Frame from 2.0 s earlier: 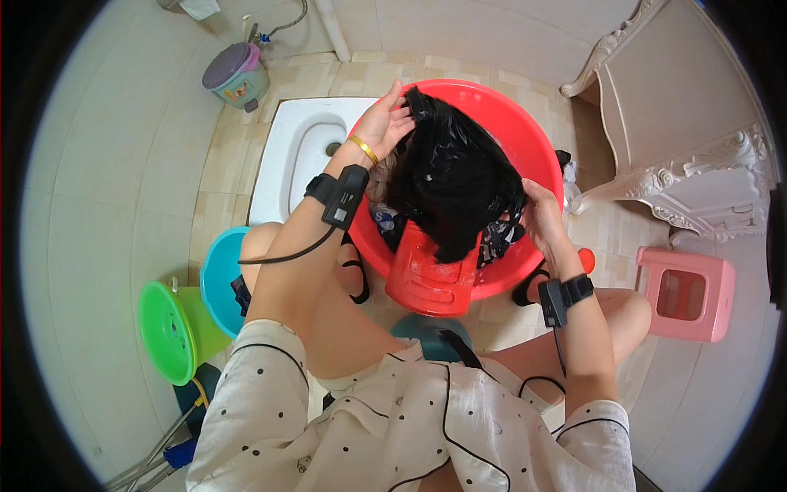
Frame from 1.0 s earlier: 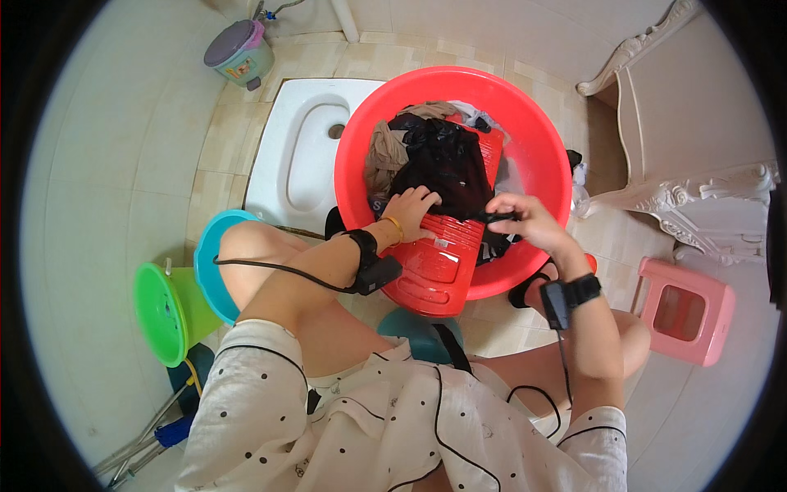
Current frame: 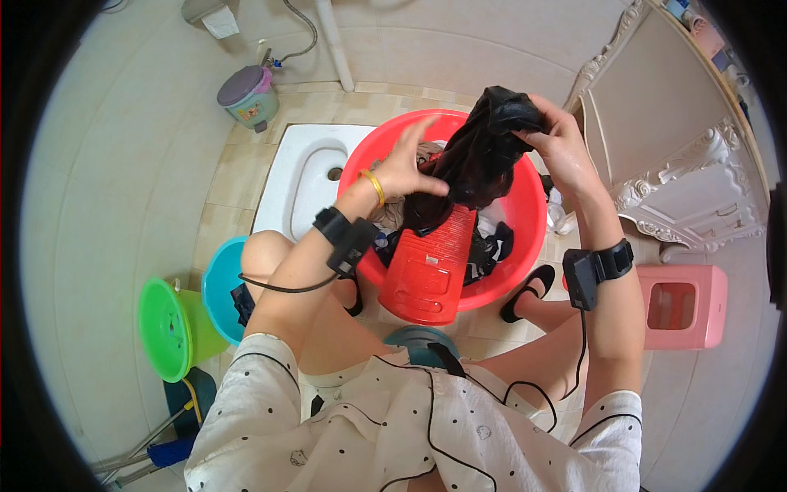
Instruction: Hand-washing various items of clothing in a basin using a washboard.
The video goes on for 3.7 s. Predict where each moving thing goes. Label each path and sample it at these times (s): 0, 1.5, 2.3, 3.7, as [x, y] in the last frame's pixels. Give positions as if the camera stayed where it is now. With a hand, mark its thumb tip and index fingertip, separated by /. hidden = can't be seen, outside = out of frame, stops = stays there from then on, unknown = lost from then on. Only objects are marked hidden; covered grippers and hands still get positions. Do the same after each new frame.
black garment: [480, 154] [449, 218] [439, 224] [454, 212]
left hand: [451, 185]/[443, 120] [411, 238]/[416, 216] [435, 253]/[428, 222] [448, 201]/[439, 197]
right hand: [515, 131]/[504, 104] [552, 229]/[552, 228] [444, 242]/[446, 219] [454, 198]/[459, 198]

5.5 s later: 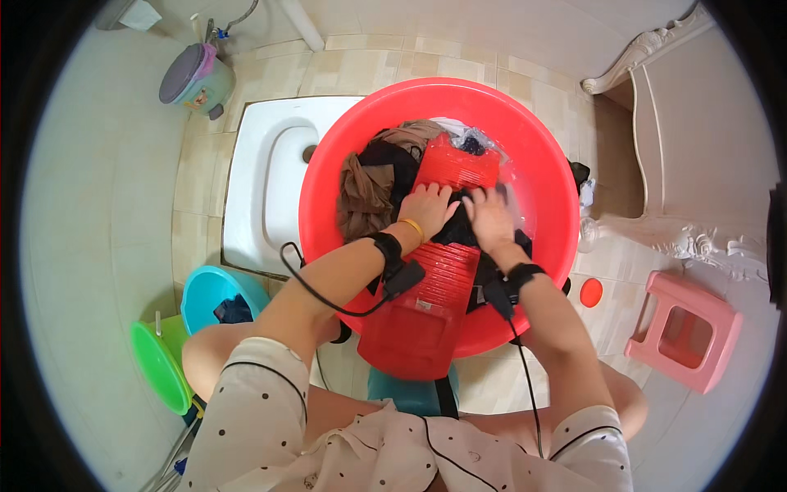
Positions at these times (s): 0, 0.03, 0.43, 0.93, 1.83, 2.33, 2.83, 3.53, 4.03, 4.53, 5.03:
black garment: [457, 221] [453, 219] [458, 237] [452, 215] [437, 236] [439, 236] [445, 252] [434, 247] [454, 232] [485, 186] [501, 198]
left hand: [447, 211]/[437, 199] [448, 203]/[438, 192] [441, 198]/[434, 180] [442, 207]/[433, 195] [428, 211]/[421, 202] [415, 249]/[400, 222] [446, 252]/[441, 216] [424, 209]/[421, 201] [446, 216]/[451, 196] [440, 284]/[417, 231] [452, 277]/[427, 227]
right hand: [462, 208]/[469, 197] [465, 201]/[472, 188] [473, 202]/[485, 193] [467, 206]/[470, 193] [447, 212]/[458, 197] [480, 257]/[468, 228] [452, 247]/[460, 228] [451, 223]/[466, 197] [468, 218]/[475, 217] [500, 233]/[502, 212] [527, 223]/[520, 216]

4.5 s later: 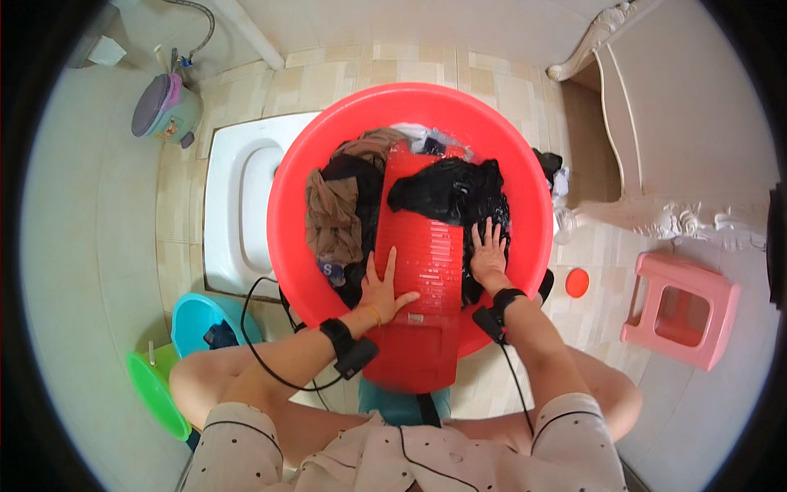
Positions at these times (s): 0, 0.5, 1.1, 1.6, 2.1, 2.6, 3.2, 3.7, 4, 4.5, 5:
black garment: [457, 194] [474, 205] [415, 241] [415, 274] [407, 241] [417, 248] [404, 287] [405, 267] [404, 215] [398, 275] [398, 250]
left hand: [418, 297]/[390, 247] [429, 289]/[401, 242] [376, 237]/[382, 234] [401, 304]/[404, 278] [382, 238]/[353, 217] [351, 217]/[377, 218] [388, 306]/[391, 283] [395, 278]/[393, 247] [392, 225]/[376, 205] [387, 289]/[384, 256] [391, 259]/[382, 228]
right hand: [477, 240]/[478, 219] [503, 228]/[495, 221] [455, 251]/[443, 239] [416, 302]/[422, 280] [421, 265]/[440, 226] [437, 286]/[441, 249] [405, 309]/[409, 286] [410, 277]/[413, 251] [420, 228]/[428, 206] [407, 292]/[408, 263] [419, 255]/[420, 224]

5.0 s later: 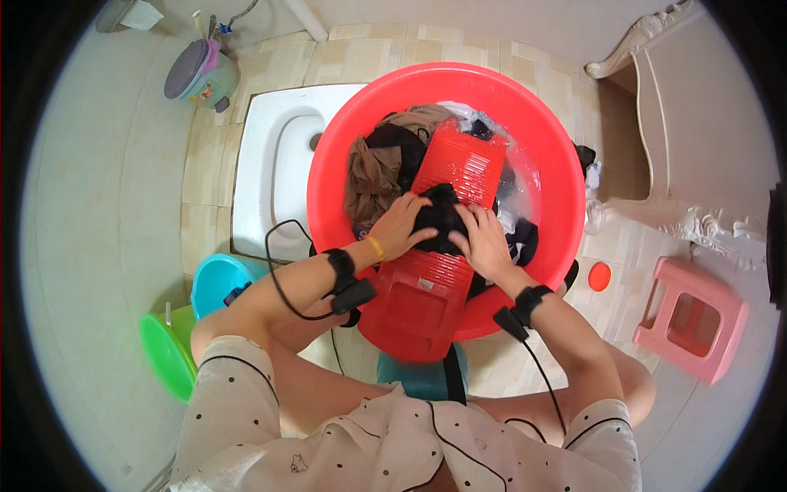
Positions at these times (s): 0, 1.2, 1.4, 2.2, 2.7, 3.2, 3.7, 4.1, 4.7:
black garment: [440, 220] [460, 223] [452, 237] [462, 198] [444, 250] [445, 244] [446, 220] [435, 259] [452, 214]
left hand: [433, 229]/[426, 197] [450, 191]/[446, 176] [445, 241]/[443, 214] [456, 190]/[451, 171] [440, 241]/[435, 223] [435, 252]/[434, 220] [425, 238]/[422, 218] [426, 265]/[433, 237] [444, 185]/[431, 176]
right hand: [459, 228]/[464, 197] [470, 211]/[490, 206] [454, 244]/[463, 223] [470, 188]/[482, 177] [445, 250]/[458, 229] [447, 253]/[457, 224] [461, 247]/[464, 233] [442, 287]/[445, 257] [470, 184]/[486, 185]

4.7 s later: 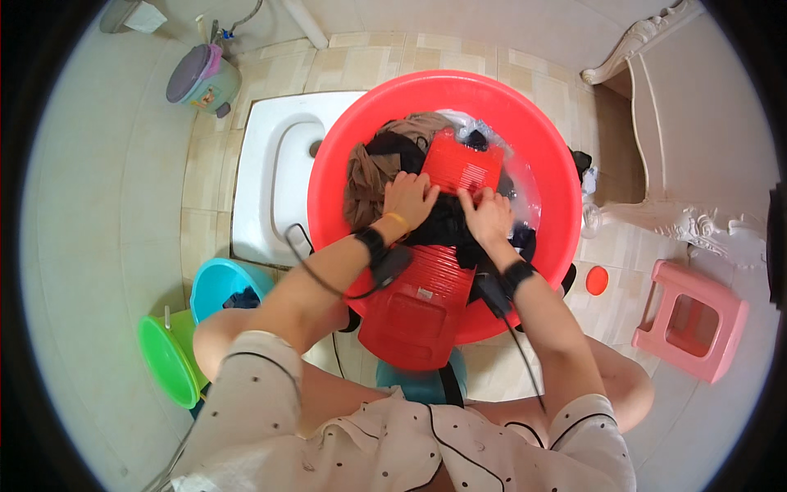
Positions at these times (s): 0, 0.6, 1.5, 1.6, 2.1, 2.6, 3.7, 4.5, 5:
black garment: [445, 224] [445, 206] [481, 194] [495, 198] [507, 179] [521, 225] [522, 197] [432, 232] [451, 216]
left hand: [437, 195]/[425, 187] [438, 194]/[431, 184] [459, 201]/[442, 162] [428, 228]/[402, 188] [428, 245]/[400, 255] [429, 233]/[400, 243] [429, 232]/[406, 235] [414, 193]/[404, 175] [445, 210]/[439, 193]
right hand: [462, 194]/[478, 195] [460, 201]/[469, 198] [500, 196]/[522, 191] [525, 201]/[548, 201] [495, 224]/[496, 199] [538, 205]/[530, 203] [531, 201]/[534, 190] [442, 201]/[455, 186] [461, 210]/[463, 188]

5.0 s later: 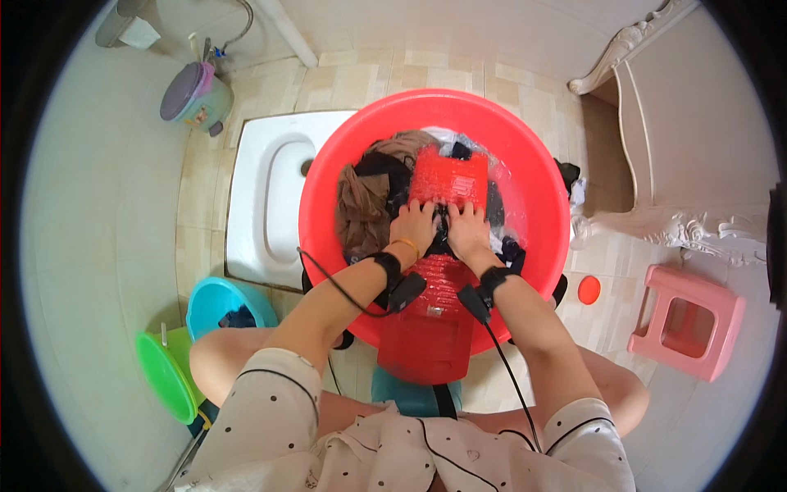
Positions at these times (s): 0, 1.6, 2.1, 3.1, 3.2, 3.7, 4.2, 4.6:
black garment: [440, 229] [429, 270] [443, 248] [432, 221] [431, 222] [425, 283] [424, 277] [433, 225]
left hand: [434, 224]/[427, 206] [422, 266]/[419, 243] [434, 224]/[430, 212] [428, 212]/[421, 200] [419, 216]/[409, 201] [413, 291]/[413, 264] [411, 284]/[411, 255] [424, 221]/[417, 206]
right hand: [450, 222]/[451, 200] [434, 263]/[439, 245] [460, 210]/[473, 210] [442, 208]/[450, 201] [444, 217]/[452, 204] [424, 294]/[430, 271] [427, 284]/[434, 254] [441, 226]/[452, 209]

